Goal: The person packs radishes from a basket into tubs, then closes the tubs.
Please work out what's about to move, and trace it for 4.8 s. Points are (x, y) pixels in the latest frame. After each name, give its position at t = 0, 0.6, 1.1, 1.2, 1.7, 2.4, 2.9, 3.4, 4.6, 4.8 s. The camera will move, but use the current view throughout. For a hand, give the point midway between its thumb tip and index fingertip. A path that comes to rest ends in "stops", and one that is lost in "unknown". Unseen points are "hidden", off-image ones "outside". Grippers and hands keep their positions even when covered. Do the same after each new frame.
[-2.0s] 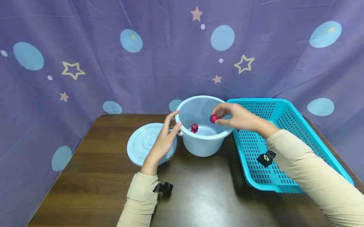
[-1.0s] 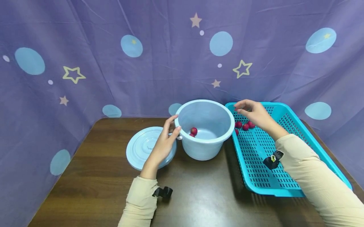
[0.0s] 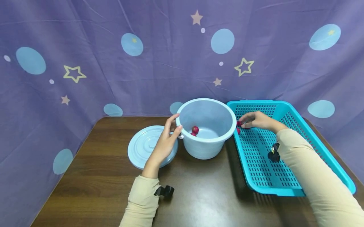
red radish: (238, 131) (239, 130) (238, 131) (238, 130) (241, 124) (247, 117) (245, 114) (234, 115) (216, 136) (216, 136)
right hand: (236, 124) (232, 130) (232, 132) (232, 132) (236, 124) (241, 116) (239, 112) (229, 113) (230, 110) (237, 110)

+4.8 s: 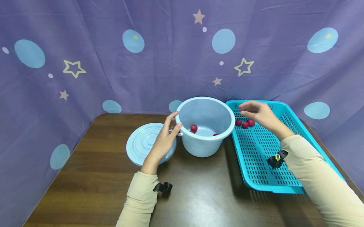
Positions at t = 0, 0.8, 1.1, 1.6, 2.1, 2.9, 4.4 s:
red radish: (251, 122) (251, 122) (251, 122) (251, 122) (252, 122) (252, 113) (228, 112)
right hand: (236, 110) (246, 115) (248, 119) (246, 123) (246, 123) (248, 113) (224, 114)

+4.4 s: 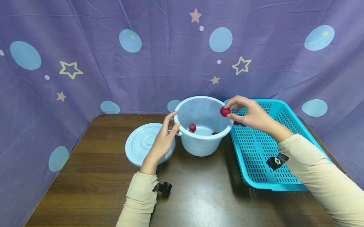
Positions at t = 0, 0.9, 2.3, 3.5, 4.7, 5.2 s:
red radish: (243, 124) (243, 124) (243, 124) (243, 122) (247, 121) (243, 117)
right hand: (222, 113) (224, 112) (240, 111) (239, 122) (242, 121) (237, 117)

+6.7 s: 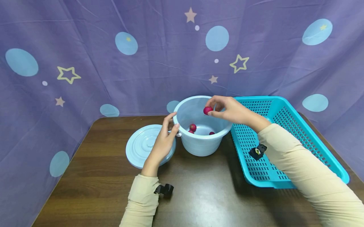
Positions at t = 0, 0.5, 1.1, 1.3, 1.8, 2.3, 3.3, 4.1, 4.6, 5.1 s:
red radish: (208, 110) (205, 121) hidden hidden hidden hidden hidden hidden hidden hidden
right hand: (203, 112) (200, 123) (201, 118) (206, 111) (221, 102) (232, 102) (236, 116) (232, 119) (233, 119) (237, 115)

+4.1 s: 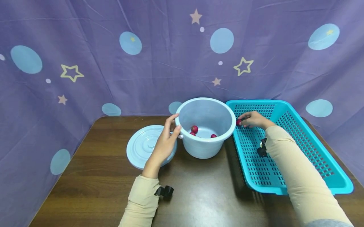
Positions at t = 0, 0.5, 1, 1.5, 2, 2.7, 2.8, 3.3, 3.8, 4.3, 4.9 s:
red radish: (239, 122) (240, 122) (244, 119) (245, 115) (243, 111) (237, 108) (235, 108) (227, 111) hidden hidden hidden
right hand: (235, 121) (235, 121) (239, 118) (240, 113) (239, 109) (233, 106) (231, 106) (224, 109) (222, 108) (228, 104) (234, 109)

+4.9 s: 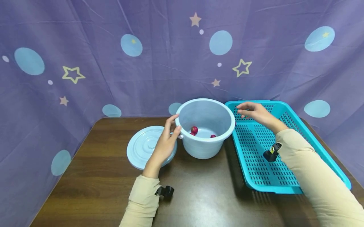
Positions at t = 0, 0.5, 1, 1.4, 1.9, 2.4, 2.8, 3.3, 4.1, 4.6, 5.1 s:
red radish: hidden hidden hidden hidden hidden (237, 121) (240, 119) (242, 116) (238, 111) (229, 113) (200, 133)
right hand: (233, 109) (231, 118) (230, 121) (229, 122) (229, 122) (231, 121) (235, 117) (236, 115) (234, 111) (225, 113) (220, 112)

